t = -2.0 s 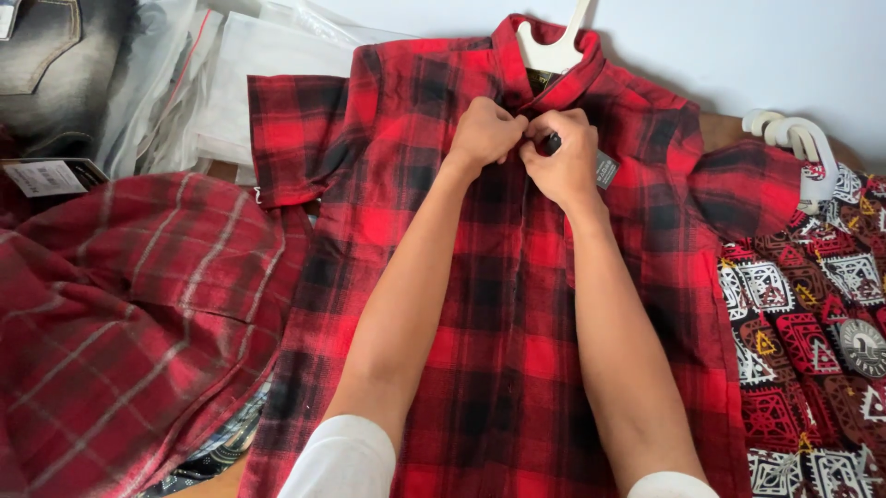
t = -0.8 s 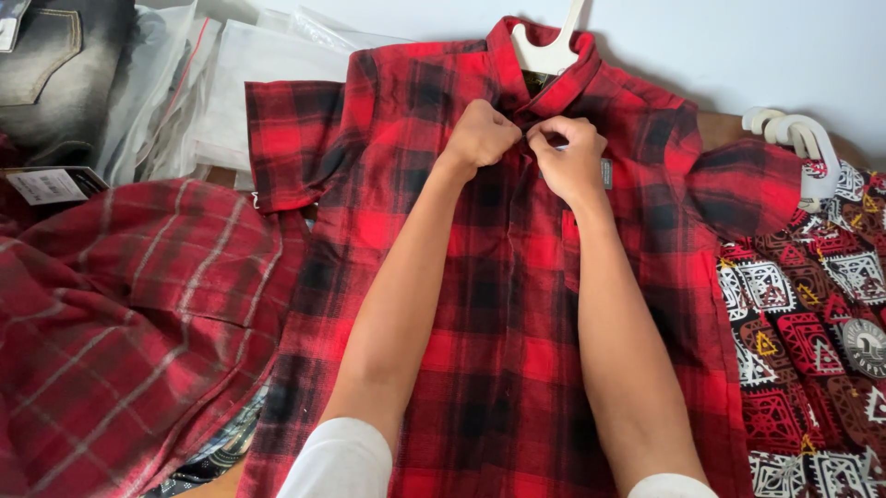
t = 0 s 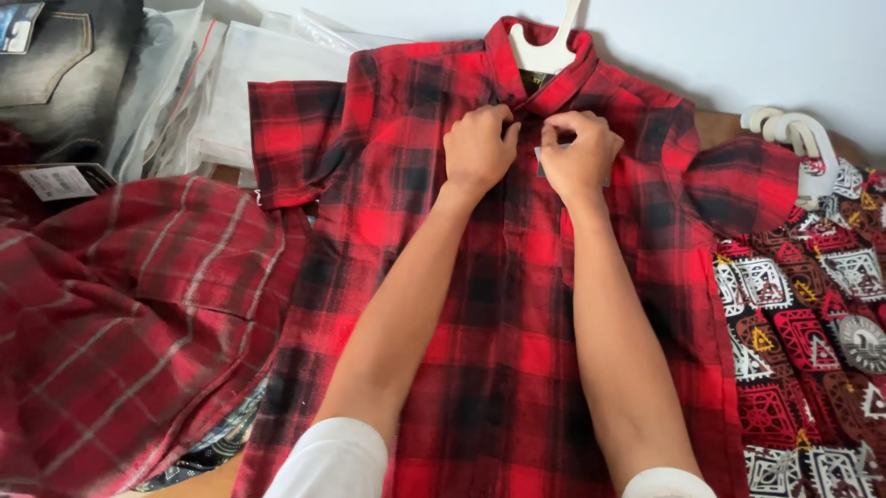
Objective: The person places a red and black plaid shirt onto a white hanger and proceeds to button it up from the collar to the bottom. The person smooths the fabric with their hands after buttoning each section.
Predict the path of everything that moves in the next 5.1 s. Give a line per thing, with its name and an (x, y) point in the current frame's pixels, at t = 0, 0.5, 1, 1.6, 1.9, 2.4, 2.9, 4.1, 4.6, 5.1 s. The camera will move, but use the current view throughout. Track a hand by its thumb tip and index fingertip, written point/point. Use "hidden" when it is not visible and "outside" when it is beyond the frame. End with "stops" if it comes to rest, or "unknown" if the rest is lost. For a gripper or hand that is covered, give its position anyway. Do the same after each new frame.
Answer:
left hand: (517, 128)/(512, 124) (543, 224)/(517, 155) (527, 242)/(513, 174) (506, 217)/(518, 196) (513, 216)/(522, 208) (517, 221)/(520, 210) (521, 219)/(516, 212) (517, 209)/(516, 211) (517, 208)/(516, 208) (519, 213)/(540, 192)
right hand: (546, 129)/(546, 127) (547, 121)/(552, 116) (516, 190)/(540, 178) (527, 208)/(536, 204) (533, 206)/(540, 208) (532, 207)/(536, 207) (531, 215)/(537, 211) stops

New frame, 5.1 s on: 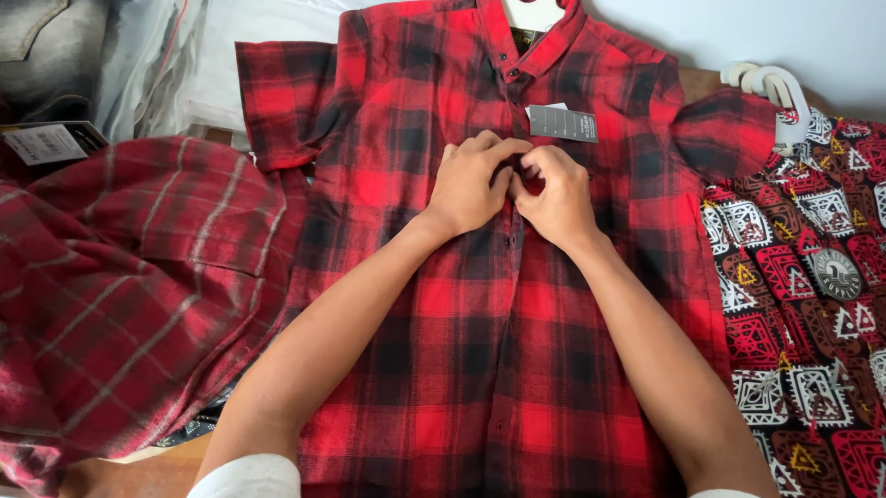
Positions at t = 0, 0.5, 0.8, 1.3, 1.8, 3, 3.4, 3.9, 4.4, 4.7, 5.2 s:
left hand: (508, 172)/(529, 150) (509, 173)/(513, 164) (508, 175)/(508, 169) (507, 176)/(508, 171) (507, 175)/(510, 166) (520, 207)/(502, 140) (530, 233)/(503, 198) (533, 259)/(493, 225) (483, 250)/(476, 178) (471, 239)/(453, 152) (484, 247)/(470, 182)
right hand: (513, 173)/(521, 165) (517, 174)/(522, 166) (519, 174)/(522, 168) (520, 176)/(519, 164) (520, 172)/(522, 163) (517, 171)/(520, 154) (514, 175)/(514, 161) (514, 170)/(513, 161) (510, 176)/(506, 146) (543, 160)/(571, 123) (517, 213)/(543, 158)

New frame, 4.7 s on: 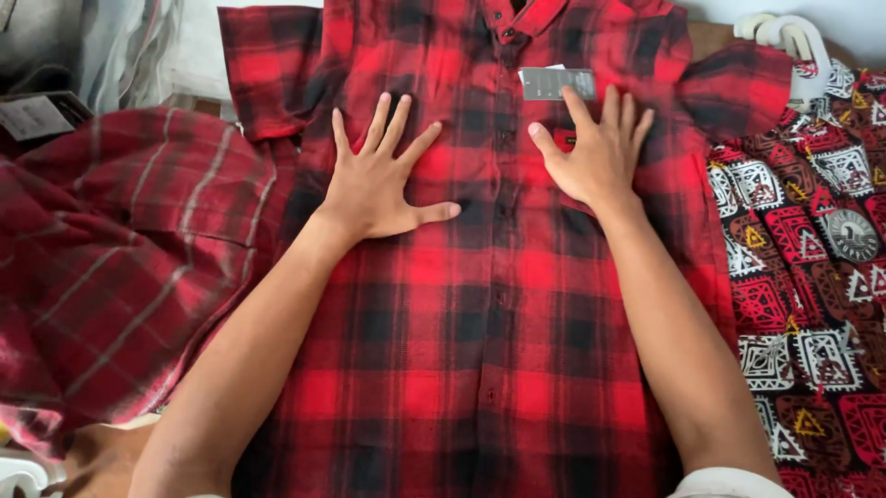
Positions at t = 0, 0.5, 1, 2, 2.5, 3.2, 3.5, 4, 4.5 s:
left hand: (459, 211)/(439, 121) (473, 219)/(458, 151) (488, 218)/(471, 150) (491, 282)/(512, 220) (502, 281)/(491, 174) (488, 217)/(486, 202) (488, 218)/(486, 204) (500, 207)/(490, 207) (497, 205)/(491, 207)
right hand: (534, 127)/(564, 87) (506, 183)/(533, 124) (502, 206)/(516, 145) (550, 206)/(583, 152) (538, 194)/(552, 168) (506, 209)/(508, 203) (508, 217)/(516, 211) (511, 213)/(518, 206) (513, 201)/(523, 200)

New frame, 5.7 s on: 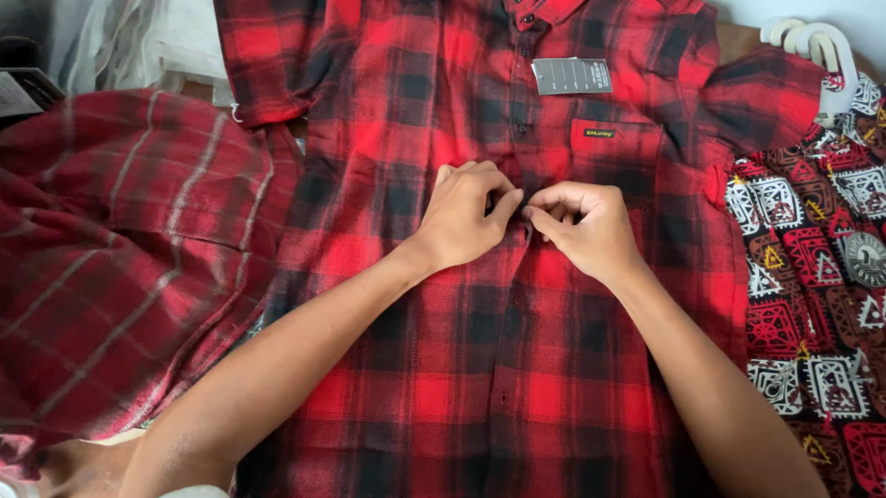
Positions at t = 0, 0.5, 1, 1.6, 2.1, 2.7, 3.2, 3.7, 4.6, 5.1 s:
left hand: (518, 197)/(513, 207) (521, 200)/(512, 206) (517, 201)/(509, 204) (508, 204)/(499, 195) (510, 232)/(505, 161) (517, 276)/(524, 184) (519, 283)/(513, 168) (526, 274)/(512, 161) (523, 268)/(504, 152) (530, 268)/(513, 151)
right hand: (532, 213)/(528, 203) (520, 215)/(528, 209) (526, 211)/(524, 212) (530, 208)/(527, 205) (531, 215)/(522, 161) (525, 227)/(547, 142) (525, 248)/(539, 150) (516, 251)/(530, 154) (520, 251)/(542, 156) (522, 245)/(538, 157)

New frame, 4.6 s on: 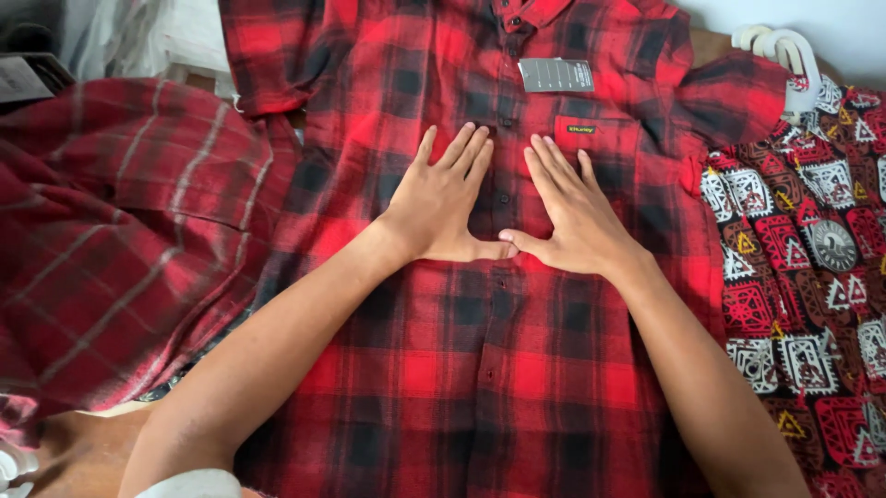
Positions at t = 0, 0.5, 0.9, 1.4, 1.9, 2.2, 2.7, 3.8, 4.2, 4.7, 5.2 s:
left hand: (509, 259)/(491, 147) (516, 259)/(500, 146) (514, 274)/(534, 158) (501, 260)/(531, 178) (502, 231)/(500, 157) (505, 267)/(487, 262) (501, 286)/(496, 276) (503, 274)/(501, 274) (501, 270)/(500, 268) (497, 281)/(529, 255) (496, 275)/(491, 280)
right hand: (506, 244)/(528, 152) (508, 238)/(525, 153) (514, 221)/(528, 204) (496, 281)/(505, 263) (514, 280)/(519, 271) (514, 278)/(516, 272) (511, 283)/(518, 277) (511, 278)/(511, 265) (507, 275)/(515, 269) (506, 283)/(518, 275) (510, 282)/(513, 273)

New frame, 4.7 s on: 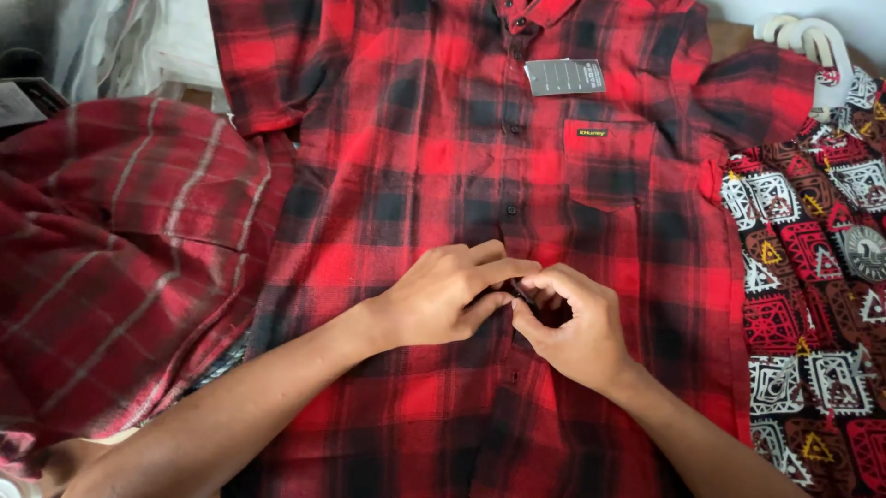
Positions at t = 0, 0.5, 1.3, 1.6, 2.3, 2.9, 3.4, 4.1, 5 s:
red and black plaid shirt: (508, 217) (511, 216) (511, 216) (511, 213) (513, 213) (509, 219) (503, 222) (509, 224) (518, 233)
left hand: (504, 295)/(536, 269) (504, 288)/(498, 294) (506, 279)/(500, 288) (503, 279)/(504, 289) (495, 275)/(511, 295) (492, 303)/(497, 278) (515, 425)/(482, 398) outside (490, 410)/(504, 334)
right hand: (514, 296)/(526, 288) (518, 295)/(521, 286) (519, 289)/(519, 292) (534, 283)/(523, 278) (517, 293)/(518, 280) (522, 301)/(510, 284) (522, 280)/(511, 278) (515, 284)/(519, 290) (510, 420)/(539, 418)

